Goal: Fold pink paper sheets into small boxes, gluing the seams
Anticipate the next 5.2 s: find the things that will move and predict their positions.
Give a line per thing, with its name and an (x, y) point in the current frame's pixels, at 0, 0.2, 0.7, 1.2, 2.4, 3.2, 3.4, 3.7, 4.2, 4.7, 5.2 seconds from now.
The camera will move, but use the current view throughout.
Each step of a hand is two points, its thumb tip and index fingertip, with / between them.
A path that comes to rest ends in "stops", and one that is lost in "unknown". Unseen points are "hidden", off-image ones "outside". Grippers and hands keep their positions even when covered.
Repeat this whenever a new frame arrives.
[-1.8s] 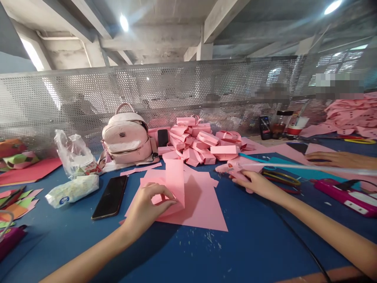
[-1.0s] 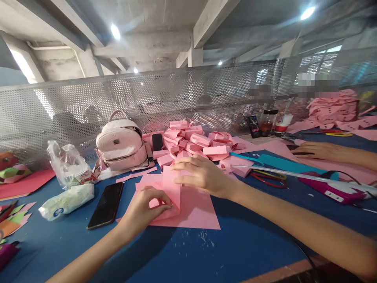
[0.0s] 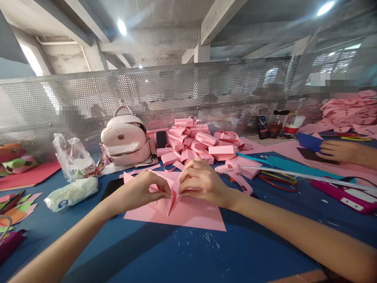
folded pink paper box: (168, 195) (167, 197) (168, 198) (168, 198) (175, 189) (170, 179) (169, 179) stops
left hand: (169, 193)/(170, 198) (169, 195)/(170, 200) (169, 194)/(171, 200) (169, 194)/(171, 200) (166, 173)/(170, 170) (160, 193)/(161, 177) (160, 196)/(160, 191) (158, 196)/(161, 195) (158, 197)/(161, 196) (160, 197)/(163, 196) (161, 199)/(164, 198)
right hand: (179, 192)/(181, 193) (177, 195)/(179, 195) (175, 195)/(177, 195) (175, 195)/(178, 194) (178, 185)/(180, 187) (181, 182)/(181, 185) (180, 184)/(181, 188) (179, 186)/(179, 189) stops

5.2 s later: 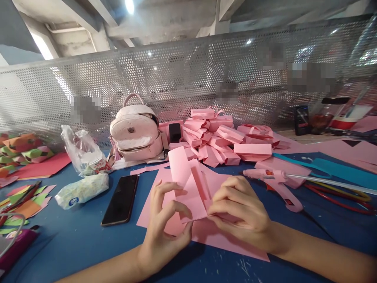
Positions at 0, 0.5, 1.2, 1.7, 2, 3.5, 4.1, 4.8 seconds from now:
left hand: (183, 217)/(188, 220) (186, 218)/(190, 221) (190, 220)/(195, 223) (194, 221)/(196, 224) (194, 222)/(197, 225) (190, 212)/(196, 223) (187, 233)/(181, 258) (200, 240)/(222, 246)
right hand: (210, 208)/(210, 215) (210, 210)/(211, 217) (210, 215)/(212, 222) (209, 216)/(212, 222) (209, 215)/(212, 223) (211, 207)/(212, 211) stops

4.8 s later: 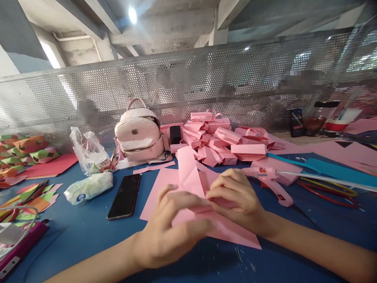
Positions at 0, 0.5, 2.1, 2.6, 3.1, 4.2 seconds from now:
left hand: (197, 221)/(215, 223) (193, 202)/(195, 202) (136, 212)/(136, 219) (146, 210)/(152, 214) unknown

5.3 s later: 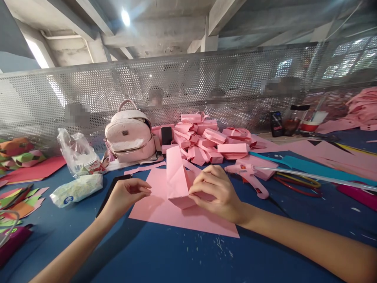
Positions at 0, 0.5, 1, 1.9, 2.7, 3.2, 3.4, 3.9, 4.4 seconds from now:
left hand: (151, 193)/(150, 189) (153, 197)/(150, 198) (156, 194)/(155, 193) (156, 195)/(153, 190) (155, 195)/(152, 194) (155, 196)/(153, 192) (155, 196)/(152, 193) (142, 209)/(144, 216) (98, 278)/(110, 273)

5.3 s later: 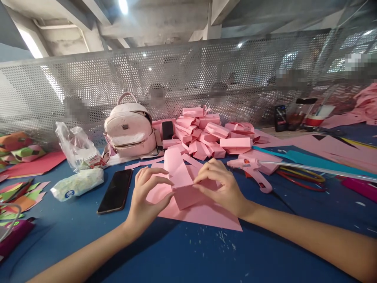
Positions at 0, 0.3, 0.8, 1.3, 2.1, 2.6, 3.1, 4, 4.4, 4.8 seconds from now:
left hand: (171, 187)/(172, 186) (170, 189)/(171, 188) (168, 188)/(172, 190) (169, 189)/(172, 192) (170, 190)/(175, 192) (171, 192)/(176, 194) (172, 192)/(176, 194) (173, 194)/(178, 195) stops
right hand: (193, 182)/(195, 185) (194, 186)/(196, 189) (193, 188)/(195, 191) (193, 187)/(195, 190) (192, 189)/(195, 192) stops

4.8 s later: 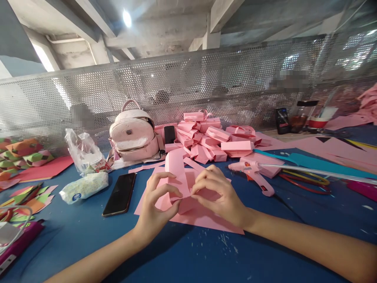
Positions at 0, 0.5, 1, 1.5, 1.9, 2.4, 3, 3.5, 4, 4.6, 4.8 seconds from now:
folded pink paper box: (182, 189) (184, 189) (184, 188) (182, 188) (185, 185) (185, 187) (188, 191) (190, 196) (191, 198) (197, 203) (199, 204)
left hand: (175, 197)/(180, 198) (176, 198)/(182, 201) (176, 199)/(182, 201) (183, 200)/(166, 163) (176, 188)/(159, 160) (171, 182)/(172, 170) (174, 185)/(172, 165) (175, 186)/(175, 167) (177, 187)/(178, 169) (181, 198)/(186, 177) (179, 198)/(186, 180)
right hand: (192, 193)/(193, 196) (191, 196)/(194, 198) (192, 195)/(194, 199) (194, 188)/(194, 190) (198, 175)/(198, 170) (192, 191)/(182, 184) (198, 188)/(182, 184) (201, 211)/(179, 188) (203, 217)/(178, 191) (207, 263)/(175, 195) (209, 273)/(174, 203)

